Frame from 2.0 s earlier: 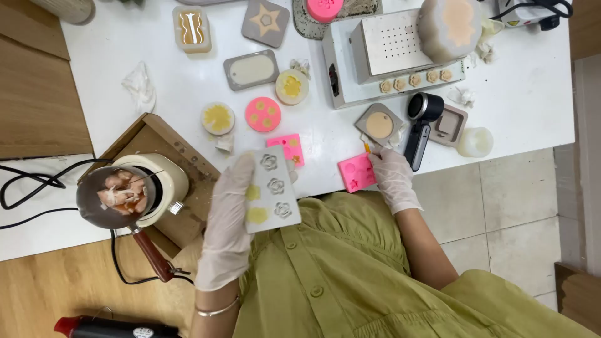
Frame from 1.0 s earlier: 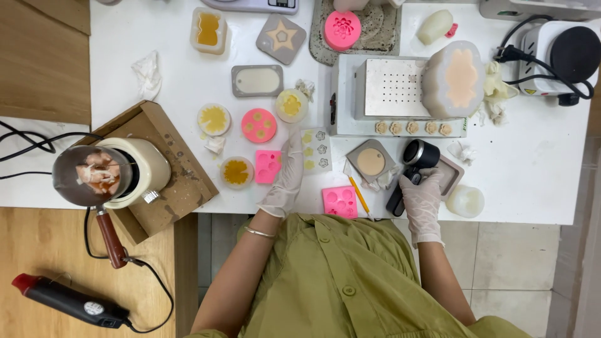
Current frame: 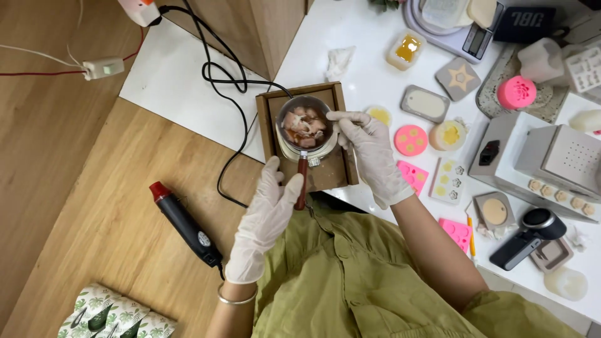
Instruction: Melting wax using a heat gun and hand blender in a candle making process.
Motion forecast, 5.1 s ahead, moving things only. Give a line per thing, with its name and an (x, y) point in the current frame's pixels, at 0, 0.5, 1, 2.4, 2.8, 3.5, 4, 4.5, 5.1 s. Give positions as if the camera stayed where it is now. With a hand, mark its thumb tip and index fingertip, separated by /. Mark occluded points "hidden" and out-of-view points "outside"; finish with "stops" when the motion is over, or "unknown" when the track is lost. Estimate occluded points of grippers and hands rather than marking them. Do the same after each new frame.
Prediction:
steel melting pot with wooden handle: (305, 124) (277, 119) (282, 119) (282, 119) (282, 119) (284, 118) stops
gold stirring spoon: (327, 119) (279, 128) (281, 123) (285, 122) (294, 116) (294, 114) (295, 142) (320, 111) (319, 113)
left hand: (298, 180)/(277, 159) (288, 163)/(302, 164) (287, 163)/(300, 165) (288, 163)/(299, 167) (287, 163)/(298, 167) (290, 163)/(299, 165) stops
right hand: (339, 126)/(335, 110) (312, 141)/(296, 128) (310, 138)/(294, 125) (308, 123)/(299, 116) (309, 118)/(303, 112) (315, 114)/(310, 109) (326, 157)/(299, 148) (347, 104)/(338, 106) (339, 106)/(331, 105)

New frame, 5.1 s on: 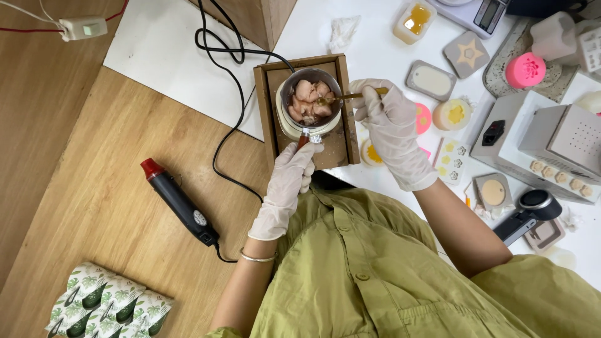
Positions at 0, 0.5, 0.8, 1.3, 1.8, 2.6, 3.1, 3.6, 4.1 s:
gold stirring spoon: (352, 96) (354, 96) (351, 102) (348, 99) (346, 103) (342, 101) (337, 106) (332, 105) (349, 94)
right hand: (366, 90)/(357, 89) (367, 93)/(360, 91) (363, 98)/(362, 99) (353, 95)/(349, 96) (358, 105)/(359, 106) (355, 106)/(356, 104) (358, 120)/(340, 104) (344, 113)/(335, 103) (363, 93)/(358, 89)

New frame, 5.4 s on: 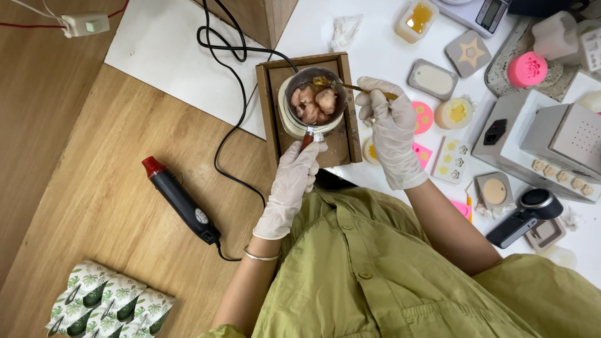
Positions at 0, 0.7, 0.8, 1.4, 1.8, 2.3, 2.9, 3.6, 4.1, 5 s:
gold stirring spoon: (355, 88) (356, 104) (354, 103) (344, 98) (332, 96) (325, 96) (325, 114) (347, 97) (344, 100) (328, 105)
right hand: (373, 93)/(365, 85) (373, 106)/(369, 102) (369, 106)/(365, 101) (355, 105)/(351, 94) (347, 112)/(337, 99) (345, 119)/(329, 103) (345, 130)/(334, 117) (361, 106)/(357, 98) (356, 115)/(350, 106) (347, 121)/(338, 108)

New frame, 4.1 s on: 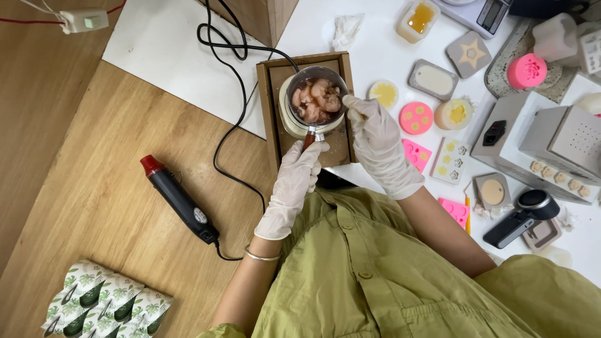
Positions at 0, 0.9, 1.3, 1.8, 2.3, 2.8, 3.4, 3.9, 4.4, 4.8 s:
gold stirring spoon: (346, 100) (330, 105) (326, 110) (335, 100) (334, 89) (332, 94) (347, 98) (348, 95) (345, 108) (341, 102)
right hand: (358, 114)/(351, 106) (348, 120)/(339, 107) (345, 129)/(333, 114) (343, 107)/(341, 102) (342, 92)/(337, 85) (344, 103)/(342, 97) (357, 109)/(351, 98) (359, 104)/(354, 96) (359, 114)/(352, 108) (355, 122)/(345, 108)

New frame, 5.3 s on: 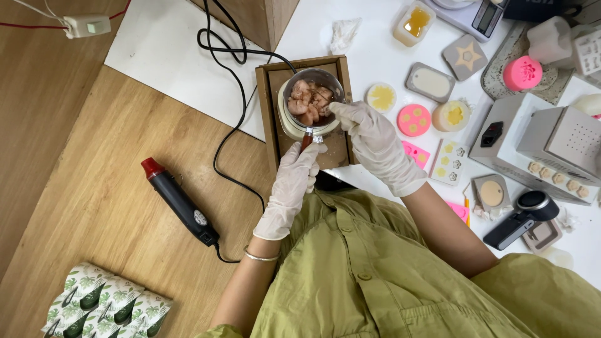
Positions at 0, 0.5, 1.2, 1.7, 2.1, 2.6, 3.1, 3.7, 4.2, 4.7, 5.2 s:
gold stirring spoon: (332, 106) (322, 111) (326, 98) (318, 110) (320, 106) (329, 103) (335, 100) (340, 107) (340, 106) (344, 103) (350, 125)
left hand: (314, 145)/(322, 150) (313, 147)/(323, 150) (313, 149)/(323, 152) (314, 147)/(324, 151) (314, 148)/(323, 152) (313, 148)/(324, 152) (314, 149)/(324, 152) (313, 148)/(322, 151) (313, 150)/(323, 154) (315, 152)/(325, 155) (186, 215)/(174, 180)
right hand: (355, 124)/(337, 107) (346, 129)/(327, 112) (350, 121)/(330, 103) (337, 125)/(324, 114) (338, 118)/(325, 107) (341, 112)/(334, 104) (346, 113)/(341, 105) (352, 119)/(349, 115) (359, 116)/(348, 107) (351, 118)/(346, 105) (355, 148)/(366, 104)

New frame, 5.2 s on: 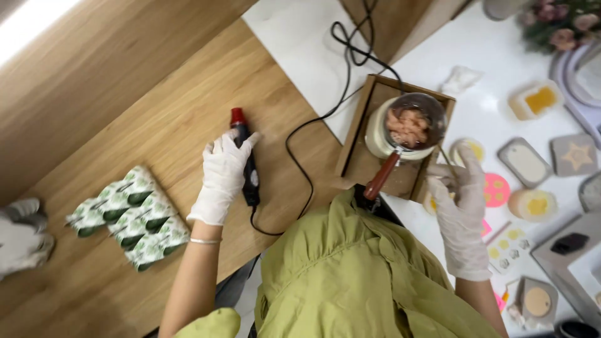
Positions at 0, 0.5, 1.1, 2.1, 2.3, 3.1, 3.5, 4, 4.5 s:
black heat gun with red nozzle: (245, 158) (233, 155) (159, 190) (431, 69) (430, 75) (441, 81) stops
gold stirring spoon: (446, 161) (446, 161) (446, 161) (432, 139) (436, 127) (454, 125) (456, 123) (448, 131) (457, 126)
left hand: (250, 168)/(257, 135) (248, 168)/(248, 164) (148, 204)/(163, 171) (419, 95)/(404, 31) (421, 98)/(408, 41) (433, 104)/(419, 52) (433, 107)/(415, 54) (440, 107)/(421, 58) (436, 98)/(418, 47)
right hand: (431, 182)/(462, 148) (487, 181)/(506, 158) (465, 164)/(481, 143) (419, 151)/(438, 121) (428, 137)/(432, 119) (454, 142)/(450, 132) (456, 142)/(451, 134) (445, 153)/(445, 127) (448, 148)/(456, 122)

